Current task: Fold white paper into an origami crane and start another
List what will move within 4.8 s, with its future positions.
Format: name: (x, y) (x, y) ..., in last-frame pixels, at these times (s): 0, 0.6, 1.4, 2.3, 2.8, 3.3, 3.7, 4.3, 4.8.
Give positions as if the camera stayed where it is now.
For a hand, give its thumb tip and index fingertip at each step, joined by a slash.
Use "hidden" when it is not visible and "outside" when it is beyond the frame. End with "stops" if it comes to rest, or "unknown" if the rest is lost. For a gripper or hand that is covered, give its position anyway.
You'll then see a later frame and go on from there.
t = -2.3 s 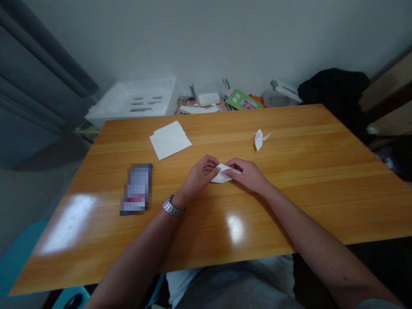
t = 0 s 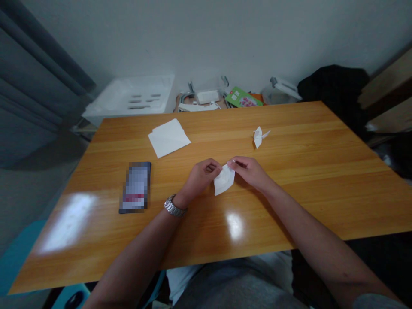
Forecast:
partly folded white origami paper: (224, 178) (224, 181) (223, 179) (220, 167) (224, 173) stops
left hand: (223, 169)/(221, 171) (224, 170)/(221, 172) (223, 170)/(221, 173) (216, 168)/(218, 158) (223, 167)/(222, 161) (223, 168)/(221, 168) stops

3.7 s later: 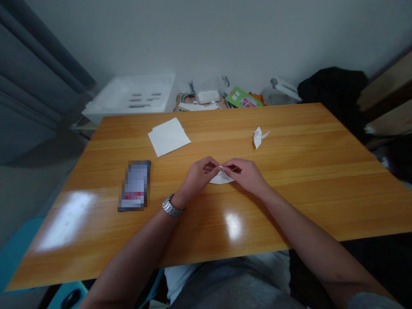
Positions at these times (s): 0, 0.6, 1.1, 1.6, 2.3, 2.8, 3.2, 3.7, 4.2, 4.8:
left hand: (221, 168)/(219, 169) (221, 167)/(219, 170) (220, 166)/(218, 167) (219, 167)/(219, 168) (221, 167)/(218, 163) (222, 169)/(221, 168) (221, 166)/(221, 161) (217, 161)/(219, 159) (210, 158)/(215, 156) (215, 159)/(215, 158)

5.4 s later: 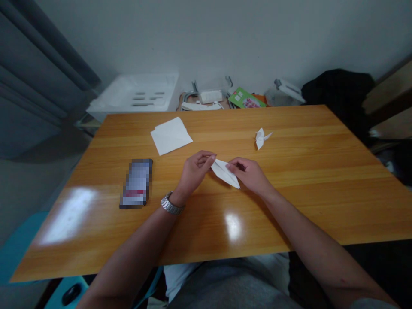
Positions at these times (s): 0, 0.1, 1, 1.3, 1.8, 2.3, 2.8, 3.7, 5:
left hand: (217, 157)/(216, 157) (219, 160)/(217, 158) (213, 154)/(218, 162) (225, 169)/(222, 163) (220, 166)/(220, 167) (223, 168)/(222, 169) (224, 166)/(222, 169) (218, 166)/(218, 168) (216, 165)/(213, 170)

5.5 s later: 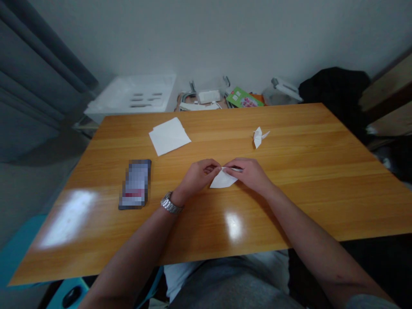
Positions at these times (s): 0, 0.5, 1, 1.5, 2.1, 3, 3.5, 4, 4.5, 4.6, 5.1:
partly folded white origami paper: (223, 177) (219, 170) (223, 170) (223, 174) (222, 164) (223, 169) (225, 171) (225, 170) (224, 169) stops
left hand: (221, 169)/(221, 171) (215, 161)/(214, 165) (219, 165)/(215, 164) (221, 168)/(219, 169) (217, 163)/(213, 163) (218, 166)/(218, 165) (221, 169)/(222, 167) (221, 170)/(223, 166) (219, 169)/(223, 165) (218, 168)/(222, 165) (220, 167)/(220, 163)
right hand: (225, 169)/(223, 171) (225, 166)/(226, 161) (229, 164)/(230, 166) (227, 167)/(230, 171) (221, 171)/(224, 162) (227, 166)/(221, 163) (227, 166)/(223, 165) (228, 167)/(223, 165) (228, 166)/(222, 164) (227, 167)/(222, 163) (225, 165)/(223, 160)

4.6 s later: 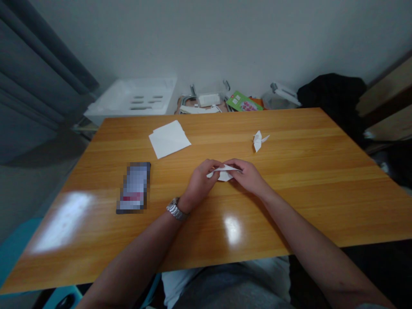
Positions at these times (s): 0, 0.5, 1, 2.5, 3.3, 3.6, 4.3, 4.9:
right hand: (228, 171)/(222, 166) (226, 168)/(223, 163) (226, 167)/(225, 164) (229, 164)/(226, 164) (229, 163)/(226, 163) stops

